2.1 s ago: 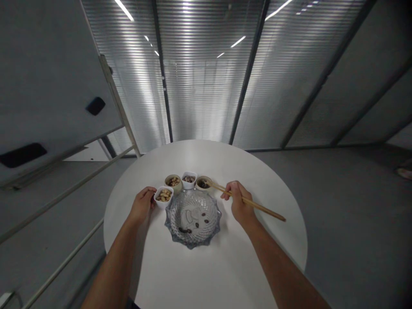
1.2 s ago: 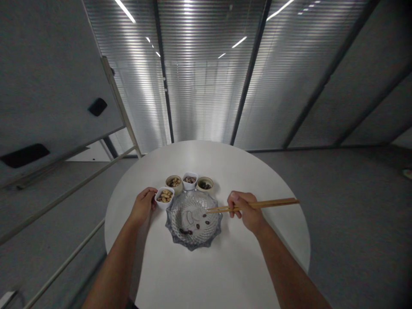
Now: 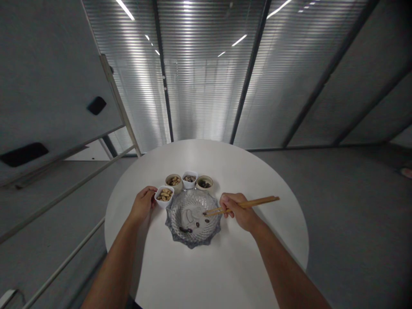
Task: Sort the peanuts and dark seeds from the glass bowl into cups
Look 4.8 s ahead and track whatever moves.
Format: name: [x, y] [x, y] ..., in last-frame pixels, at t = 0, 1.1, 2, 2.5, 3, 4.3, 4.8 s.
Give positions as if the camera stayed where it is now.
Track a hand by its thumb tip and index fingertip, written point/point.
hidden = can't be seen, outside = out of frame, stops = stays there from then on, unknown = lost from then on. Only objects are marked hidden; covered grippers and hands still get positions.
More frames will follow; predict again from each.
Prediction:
wooden chopsticks: [242, 205] [246, 205] [231, 207] [226, 210] [225, 210] [243, 212] [245, 203]
dark seed: [204, 214] [200, 203] [188, 214] [188, 214] [188, 213] [194, 194] hidden
right hand: [223, 197]/[226, 213] [228, 191]/[225, 208] [215, 196]/[215, 211] [208, 202]/[212, 215] [206, 204]/[211, 216] [222, 195]/[219, 209] [227, 186]/[225, 196]

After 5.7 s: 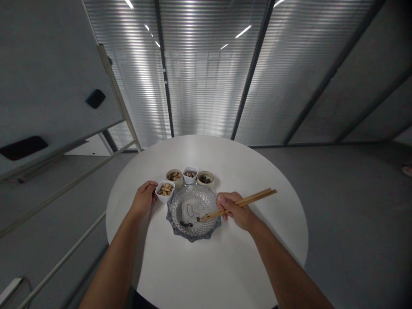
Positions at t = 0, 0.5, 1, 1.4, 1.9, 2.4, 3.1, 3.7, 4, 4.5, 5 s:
wooden chopsticks: [238, 204] [236, 209] [237, 208] [237, 205] [236, 203] [242, 188] [256, 190] [249, 196] [242, 200] [238, 202] [235, 203]
dark seed: [198, 219] [198, 219] [200, 217] [200, 217] [200, 218] [200, 192] hidden hidden hidden hidden hidden
dark seed: [208, 215] [208, 215] [208, 215] [208, 215] [208, 215] [208, 215] [208, 215] [208, 215] [204, 211] [200, 205] [198, 203]
right hand: [219, 197]/[224, 213] [215, 205]/[221, 217] [214, 203]/[221, 215] [216, 202]/[222, 214] [218, 196]/[223, 212] [241, 173]/[236, 188] [240, 173]/[237, 183] [231, 186]/[238, 204] [223, 192]/[229, 209] [220, 192]/[223, 207] [217, 193]/[221, 206]

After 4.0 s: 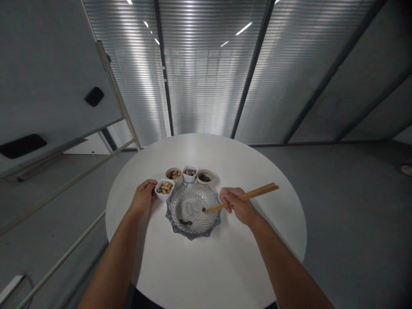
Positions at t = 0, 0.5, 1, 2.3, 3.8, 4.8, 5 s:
wooden chopsticks: [241, 198] [238, 200] [234, 201] [233, 202] [244, 197] [228, 211] [227, 212]
dark seed: [203, 209] [199, 203] [197, 201] [195, 199] hidden hidden hidden
right hand: [222, 190]/[228, 207] [219, 190]/[222, 205] [217, 191]/[221, 204] [213, 192]/[219, 206] [227, 181]/[224, 190] [208, 204]/[216, 218] [206, 206]/[215, 218]

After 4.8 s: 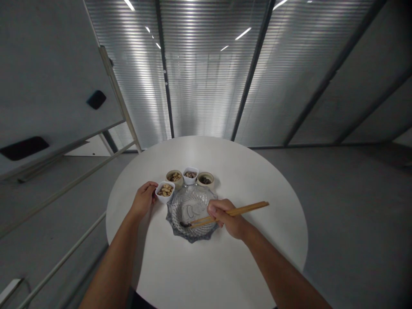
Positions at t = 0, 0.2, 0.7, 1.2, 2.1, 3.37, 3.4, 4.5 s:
wooden chopsticks: [228, 214] [227, 214] [229, 212] [232, 208] [231, 206] [240, 204] [240, 204] [223, 211]
dark seed: [190, 225] [189, 225] [192, 210] [192, 211] [192, 210] hidden hidden hidden
right hand: [209, 207]/[216, 220] [206, 209]/[215, 221] [207, 204]/[217, 215] [215, 198]/[217, 212] [212, 195]/[218, 210] [221, 190]/[222, 203] [220, 192]/[222, 204] [207, 201]/[212, 217]

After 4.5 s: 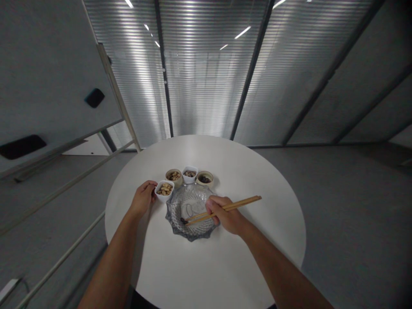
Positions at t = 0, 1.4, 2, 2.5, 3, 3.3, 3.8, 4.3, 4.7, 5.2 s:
wooden chopsticks: [223, 209] [231, 200] [254, 192] [240, 196] [222, 211] [221, 214] stops
dark seed: [185, 222] [185, 207] hidden hidden hidden hidden hidden hidden hidden hidden
right hand: [206, 200]/[211, 215] [223, 185]/[218, 203] [246, 173]/[235, 186] [225, 185]/[224, 197] [205, 201]/[209, 216] [201, 205]/[210, 219] stops

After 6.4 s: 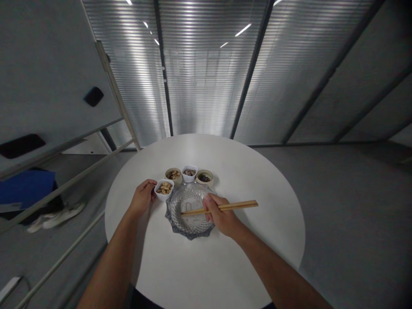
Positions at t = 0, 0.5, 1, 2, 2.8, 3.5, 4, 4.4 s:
wooden chopsticks: [220, 208] [231, 197] [243, 193] [210, 212] [196, 222] [218, 214] stops
dark seed: [182, 213] [187, 198] hidden hidden hidden hidden hidden hidden
left hand: [156, 183]/[157, 185] [155, 184]/[157, 185] [155, 183]/[157, 185] [155, 183]/[156, 185] [153, 182]/[155, 184] [175, 180]/[173, 175] [181, 188]/[179, 181] [179, 185]/[178, 182]
right hand: [206, 196]/[207, 211] [226, 180]/[219, 197] [233, 175]/[227, 186] [201, 202]/[198, 203] [200, 208]/[192, 208] [200, 182]/[196, 172] [195, 181]/[192, 174] [197, 182]/[193, 177]

